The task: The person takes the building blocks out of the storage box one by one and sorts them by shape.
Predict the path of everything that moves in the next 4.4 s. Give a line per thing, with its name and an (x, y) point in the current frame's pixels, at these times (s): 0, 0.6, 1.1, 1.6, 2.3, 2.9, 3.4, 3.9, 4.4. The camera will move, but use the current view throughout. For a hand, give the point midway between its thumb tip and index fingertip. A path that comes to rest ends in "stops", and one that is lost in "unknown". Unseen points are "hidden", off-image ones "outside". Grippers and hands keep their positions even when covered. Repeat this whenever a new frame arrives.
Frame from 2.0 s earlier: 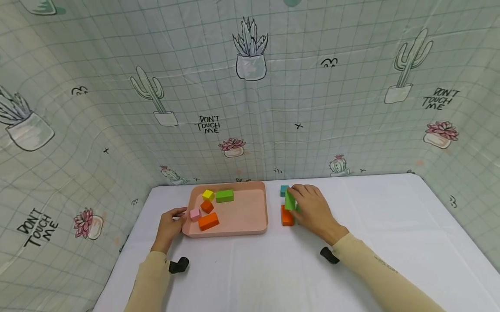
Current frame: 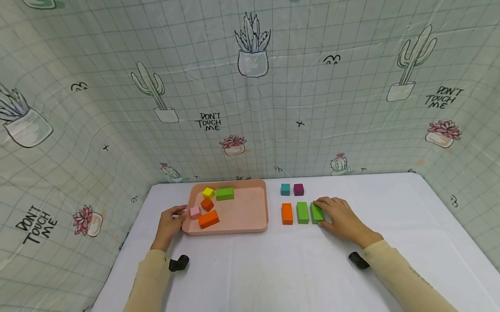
right hand: (316, 211) (303, 206) (276, 208) (255, 208) (234, 206) (224, 208) (218, 214) (215, 217) (210, 222)

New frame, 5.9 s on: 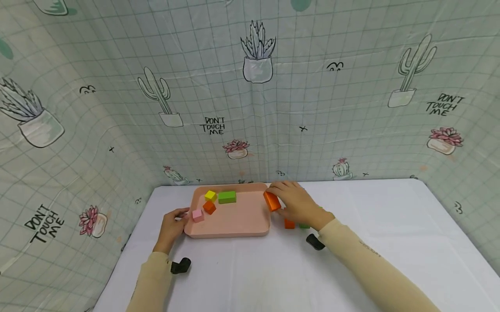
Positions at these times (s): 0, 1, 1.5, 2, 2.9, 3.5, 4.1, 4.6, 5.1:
orange rectangular block: (272, 201) (335, 212) (339, 219) (337, 218) stops
right hand: (272, 201) (336, 210) (339, 217) (336, 217) (324, 209) (291, 198) (263, 194) (248, 194) (240, 193)

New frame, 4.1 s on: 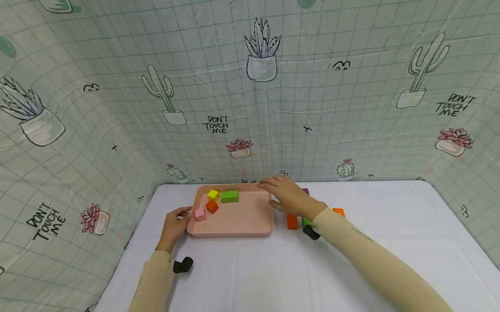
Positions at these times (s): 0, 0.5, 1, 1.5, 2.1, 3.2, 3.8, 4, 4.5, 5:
green rectangular block: (230, 197) (230, 197) (230, 197) (230, 197) (228, 197) (230, 201) (231, 203) (232, 203) (235, 204) (237, 205)
right hand: (265, 194) (250, 194) (242, 192) (239, 194) (236, 196) (231, 198) (229, 201) (230, 200) (236, 202) (238, 204)

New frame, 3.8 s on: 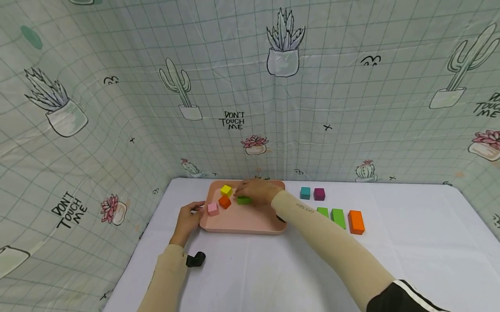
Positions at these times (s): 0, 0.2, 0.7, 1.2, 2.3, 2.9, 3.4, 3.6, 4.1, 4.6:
green rectangular block: (244, 199) (245, 200) (248, 201) (251, 203) (310, 201) (351, 209) (376, 214) (377, 219) (378, 224) (378, 224)
right hand: (242, 197) (244, 197) (249, 199) (251, 201) (308, 199) (348, 206) (373, 211) (373, 216) (371, 220) (369, 221)

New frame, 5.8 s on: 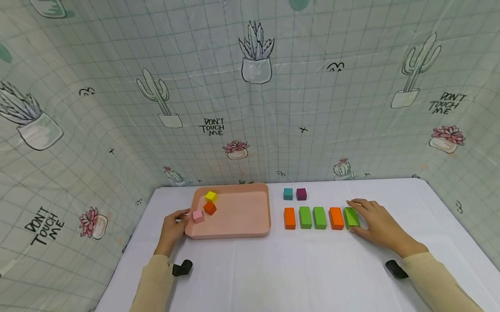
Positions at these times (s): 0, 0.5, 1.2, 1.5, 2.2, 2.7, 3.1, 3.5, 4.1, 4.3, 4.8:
small orange cube: (210, 208) (210, 208) (210, 208) (210, 208) (210, 208) (210, 208) (210, 208) (210, 208) (210, 209) (211, 211) (214, 218)
right hand: (349, 214) (327, 210) (280, 208) (268, 209) (240, 206) (225, 205) (219, 205) (218, 206) (213, 210) (214, 211) (215, 215)

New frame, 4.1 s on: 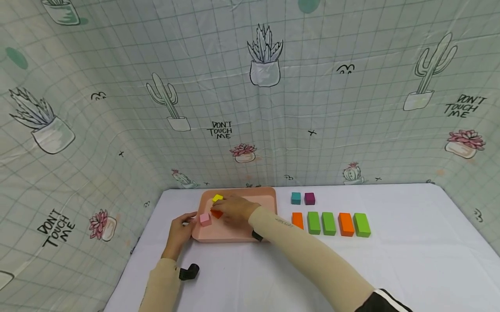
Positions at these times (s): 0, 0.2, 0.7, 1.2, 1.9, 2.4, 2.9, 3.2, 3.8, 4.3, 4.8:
small orange cube: (216, 212) (218, 214) (220, 221) (227, 225) (262, 207) (297, 197) (322, 191) (327, 188) (326, 193) (325, 197) (325, 198)
right hand: (220, 213) (221, 214) (222, 218) (227, 221) (263, 206) (297, 198) (322, 191) (327, 189) (326, 194) stops

